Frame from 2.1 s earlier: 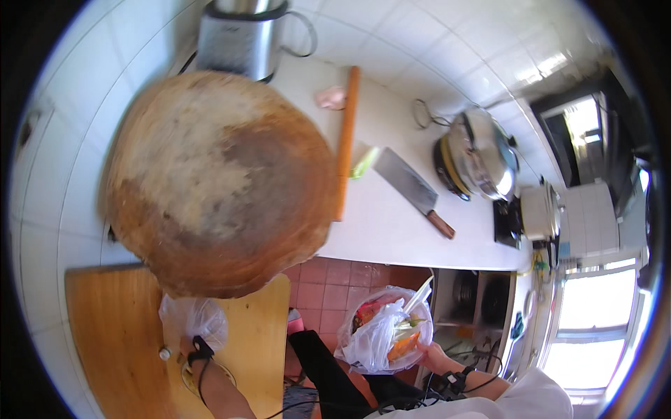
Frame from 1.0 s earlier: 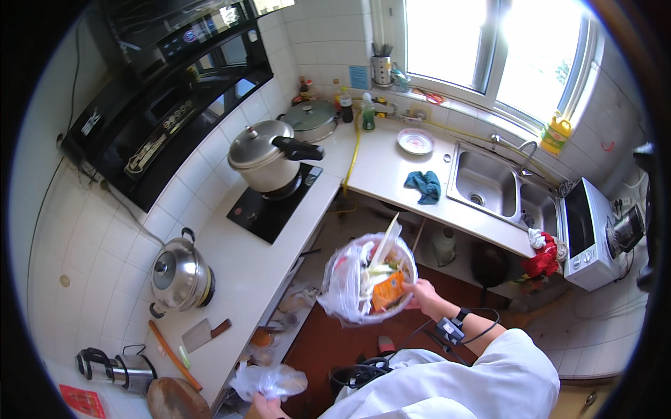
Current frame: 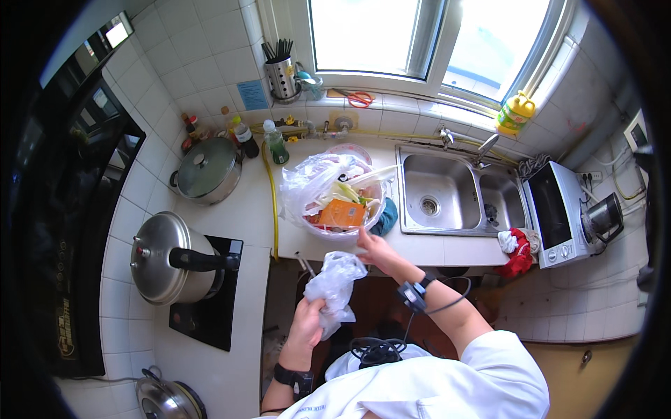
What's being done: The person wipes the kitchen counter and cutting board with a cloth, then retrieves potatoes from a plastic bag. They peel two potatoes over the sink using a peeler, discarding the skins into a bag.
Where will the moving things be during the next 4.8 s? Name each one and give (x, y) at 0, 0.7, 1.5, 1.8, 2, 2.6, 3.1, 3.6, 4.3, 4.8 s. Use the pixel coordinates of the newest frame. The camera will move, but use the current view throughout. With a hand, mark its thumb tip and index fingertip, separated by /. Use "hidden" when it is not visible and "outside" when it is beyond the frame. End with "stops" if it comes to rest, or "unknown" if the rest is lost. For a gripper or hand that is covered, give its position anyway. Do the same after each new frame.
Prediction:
translucent plastic bag: (334, 287) (441, 236) (431, 241) (433, 237) (432, 245) (418, 250) (426, 256) (435, 240) stops
metal peeler: hidden (413, 210) (439, 226) (429, 235) (434, 223) (434, 229) (452, 247) (460, 224) (466, 216) (468, 196)
potato: hidden hidden hidden hidden (438, 231) (438, 231) (446, 237) (461, 201) (343, 194) (350, 208)
left hand: (325, 300)/(329, 285) (419, 237)/(420, 229) (395, 257)/(385, 239) (401, 229)/(405, 216) (418, 247)/(422, 237) (412, 252)/(411, 235) (425, 257)/(436, 237) (431, 203)/(439, 206) (346, 188)/(342, 190) (360, 199)/(348, 211)
right hand: (361, 228)/(356, 239) (446, 232)/(443, 234) (437, 243)/(441, 232) (435, 245)/(433, 240) (441, 231)/(440, 227) (436, 242)/(443, 228) (448, 266)/(453, 249) (463, 231)/(459, 229) (470, 220)/(471, 219) (474, 203)/(475, 201)

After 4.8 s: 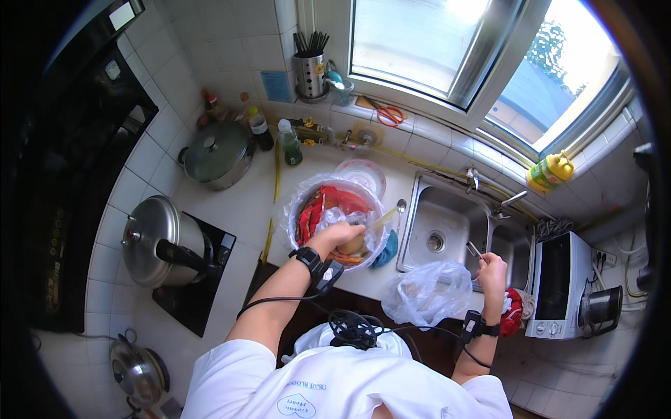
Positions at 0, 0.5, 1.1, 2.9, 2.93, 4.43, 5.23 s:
metal peeler: (477, 252) (396, 222) (358, 207) (327, 236) (326, 237) (328, 235) (354, 214)
potato: (351, 241) (345, 236) (325, 213) (324, 233) (324, 234) (321, 230) (318, 233)
left hand: (366, 229)/(352, 235) (347, 224)/(346, 223) (328, 202)/(324, 199) (300, 221)/(326, 219) (299, 222)/(324, 220) (293, 220)/(318, 219) (290, 222)/(315, 223)
right hand: (481, 261)/(483, 258) (410, 236)/(407, 227) (362, 220)/(362, 222) (346, 246)/(337, 231) (344, 246)/(336, 232) (348, 243)/(340, 229) (366, 222)/(363, 212)

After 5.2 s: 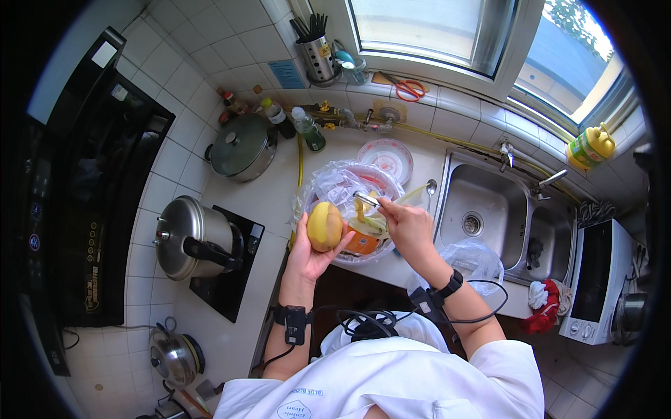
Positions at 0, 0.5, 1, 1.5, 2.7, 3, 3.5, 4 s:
metal peeler: (370, 201) (343, 225) (363, 210) (339, 226) (339, 222) (338, 215) (363, 199) (348, 217)
left hand: (305, 214)/(331, 212) (312, 208)/(334, 205) (316, 214)/(342, 217) (311, 206)/(336, 208) (311, 206)/(340, 209) (313, 210)/(342, 214) (304, 211)/(344, 213) (312, 207)/(348, 211)
right hand: (384, 210)/(381, 199) (367, 231)/(354, 217) (370, 213)/(370, 205) (366, 231)/(353, 217) (356, 235)/(351, 217) (356, 226)/(354, 212) (376, 208)/(375, 199) (369, 229)/(361, 214)

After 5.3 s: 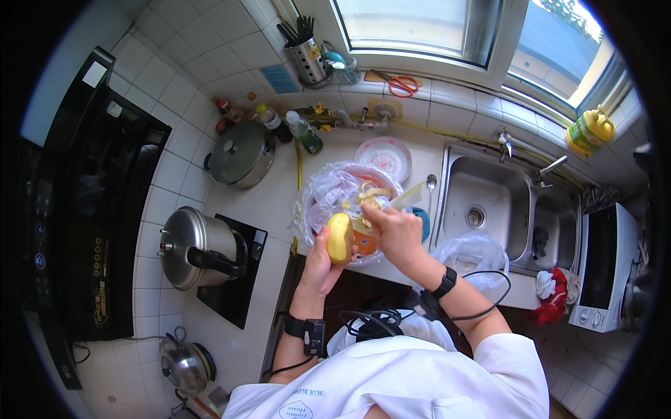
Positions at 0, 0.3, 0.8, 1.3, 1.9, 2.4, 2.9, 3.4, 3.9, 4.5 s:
metal peeler: (364, 204) (370, 205) (367, 198) (346, 215) (361, 203) (349, 217) (364, 200) (344, 218) (343, 225) (360, 211)
potato: (339, 239) (331, 238) (333, 227) (341, 225) (331, 231) (340, 232) (334, 238) stops
left hand: (321, 224)/(347, 225) (309, 225)/(344, 223) (312, 219)/(340, 213) (317, 213)/(344, 210) (309, 223)/(336, 216) (319, 222)/(346, 218) (315, 227)/(343, 225) (318, 224)/(344, 219) (314, 224)/(341, 219) (306, 220)/(341, 217)
right hand: (371, 218)/(366, 206) (382, 212)/(377, 202) (385, 211)/(376, 198) (366, 228)/(359, 214) (375, 216)/(370, 205) (367, 226)/(362, 213) (376, 209)/(374, 201) (366, 224)/(360, 215) (369, 228)/(363, 218) (375, 224)/(371, 211)

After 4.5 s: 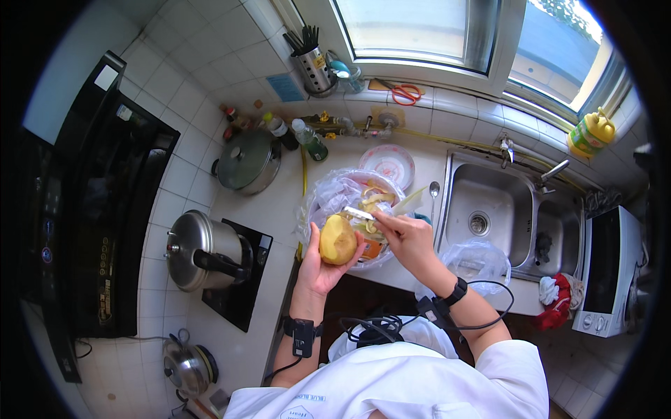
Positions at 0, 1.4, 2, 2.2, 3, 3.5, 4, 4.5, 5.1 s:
metal peeler: (363, 216) (360, 217) (359, 216) (372, 213) (374, 200) (347, 225) (366, 201) (362, 212) (373, 202)
left hand: (310, 225)/(344, 223) (321, 218)/(340, 217) (330, 222)/(348, 222) (327, 222)/(348, 223) (327, 223)/(346, 221) (319, 220)/(340, 219) (319, 223)/(338, 227) (325, 219)/(345, 221) (334, 222)/(349, 226)
right hand: (377, 229)/(373, 216) (383, 226)/(375, 213) (379, 225)/(373, 217) (384, 220)/(383, 213) (390, 212)/(382, 202) (369, 229)/(365, 218) (385, 212)/(379, 199) (382, 220)/(374, 208) (388, 211)/(386, 201)

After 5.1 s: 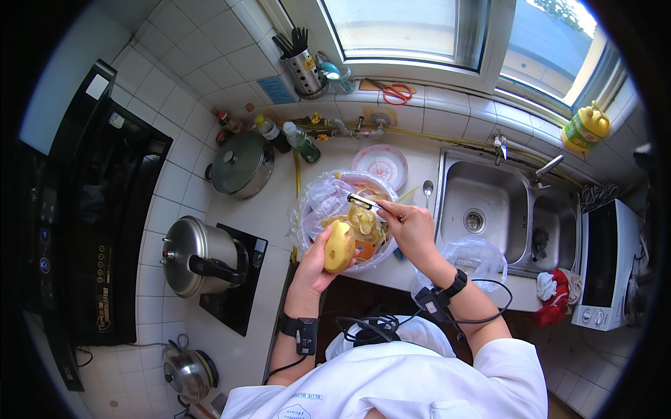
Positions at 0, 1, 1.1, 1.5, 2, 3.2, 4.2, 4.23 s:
metal peeler: (366, 203) (339, 239) (339, 239) (366, 210) (358, 208) (352, 216) (366, 210) (366, 210)
potato: (339, 246) (333, 233) (334, 232) (334, 245) stops
left hand: (327, 225)/(343, 228) (317, 218)/(339, 220) (318, 217)/(339, 220) (320, 227)/(339, 232) (320, 225)/(341, 230) (347, 245)/(336, 228) (312, 227)/(340, 227) (310, 226)/(340, 227)
right hand: (380, 212)/(379, 202) (365, 244)/(358, 229) (364, 244)/(358, 231) (378, 215)/(379, 208) (374, 217)/(375, 206) (367, 227)/(368, 218) (379, 216)/(380, 207) (379, 217)/(380, 208)

